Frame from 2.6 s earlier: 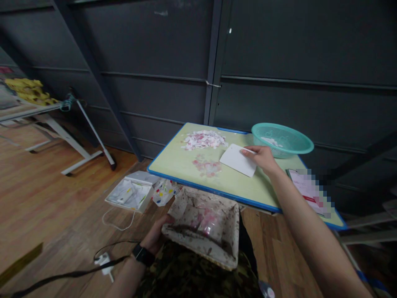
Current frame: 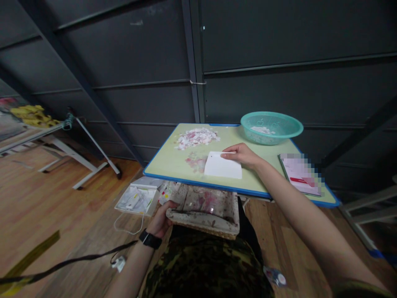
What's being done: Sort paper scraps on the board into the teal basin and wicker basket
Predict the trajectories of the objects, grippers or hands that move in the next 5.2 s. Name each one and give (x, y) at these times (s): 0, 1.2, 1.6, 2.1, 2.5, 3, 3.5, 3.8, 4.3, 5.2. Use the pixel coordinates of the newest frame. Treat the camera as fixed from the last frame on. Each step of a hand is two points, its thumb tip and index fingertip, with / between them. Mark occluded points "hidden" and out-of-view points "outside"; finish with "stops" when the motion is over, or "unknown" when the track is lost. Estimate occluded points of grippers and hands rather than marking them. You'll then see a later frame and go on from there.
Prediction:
white plastic scraper card: (223, 166) (225, 162) (222, 161) (224, 162) (233, 159) (226, 161) (225, 171) (230, 166) (221, 166) (218, 172)
right hand: (223, 157)/(220, 156) (226, 152)/(225, 152) (224, 152)/(223, 152) (225, 153)/(224, 152) (232, 150)/(232, 149) (226, 153)/(226, 154) (224, 161)/(223, 160) (227, 158)/(227, 158) (222, 158)/(222, 158) (218, 163)/(216, 162)

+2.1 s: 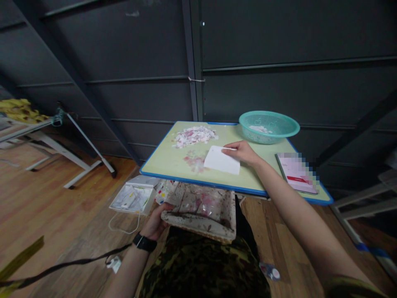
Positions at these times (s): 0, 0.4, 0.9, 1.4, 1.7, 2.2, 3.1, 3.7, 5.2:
white plastic scraper card: (222, 161) (231, 157) (225, 160) (224, 170) (229, 165) (219, 165) (217, 171) (218, 167) (212, 163)
right hand: (224, 151)/(222, 151) (231, 148)/(230, 148) (225, 152)/(225, 152) (223, 159)/(221, 159) (226, 157)/(226, 156) (221, 156)/(220, 156) (216, 161)/(215, 161) (219, 157)/(217, 157) (215, 155)/(213, 154)

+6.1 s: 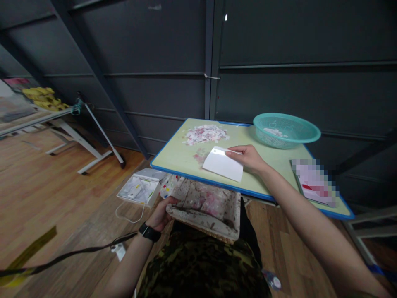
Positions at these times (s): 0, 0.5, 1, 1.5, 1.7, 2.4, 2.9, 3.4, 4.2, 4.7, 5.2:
white plastic scraper card: (223, 164) (223, 165) (227, 172) (219, 162) (220, 165) (225, 156) (234, 159) (226, 159) (228, 163) (227, 165) (233, 166)
right hand: (227, 155)/(224, 154) (227, 155)/(224, 154) (227, 162)/(223, 161) (223, 154)/(221, 152) (222, 156)/(218, 155) (229, 146)/(226, 146) (233, 149)/(232, 149) (229, 150)/(227, 151) (228, 153)/(226, 154) (227, 156)/(226, 157) (230, 156)/(229, 157)

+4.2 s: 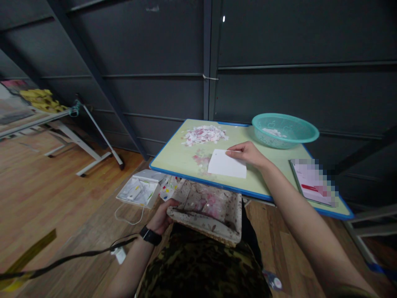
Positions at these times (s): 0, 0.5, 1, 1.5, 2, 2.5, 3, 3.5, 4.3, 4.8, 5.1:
white plastic scraper card: (227, 164) (227, 166) (232, 167) (218, 168) (217, 166) (222, 156) (223, 157) (223, 162) (221, 166) (221, 170) (221, 159)
right hand: (228, 154)/(226, 155) (227, 157)/(225, 158) (230, 157)/(229, 157) (220, 159)/(219, 160) (219, 156)/(218, 157) (227, 148)/(225, 148) (227, 149)/(225, 149) (225, 151)/(223, 152) (223, 155)/(221, 156) (222, 159)/(219, 160) (225, 149)/(224, 149)

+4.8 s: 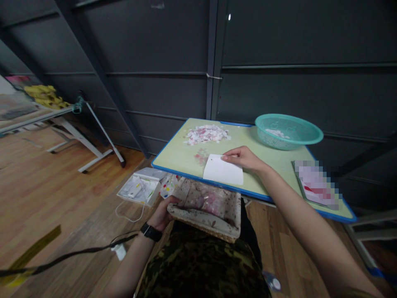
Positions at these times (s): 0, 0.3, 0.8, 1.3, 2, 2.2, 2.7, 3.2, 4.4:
white plastic scraper card: (223, 170) (223, 158) (221, 159) (222, 160) (223, 159) (224, 162) (225, 165) (223, 164) (215, 156)
right hand: (224, 159)/(221, 160) (228, 148)/(226, 148) (225, 150)/(223, 150) (226, 151)/(224, 151) (226, 150)/(225, 150) (226, 151)/(224, 152) (226, 153)/(225, 155) (224, 154)/(223, 156) (219, 147)/(217, 147)

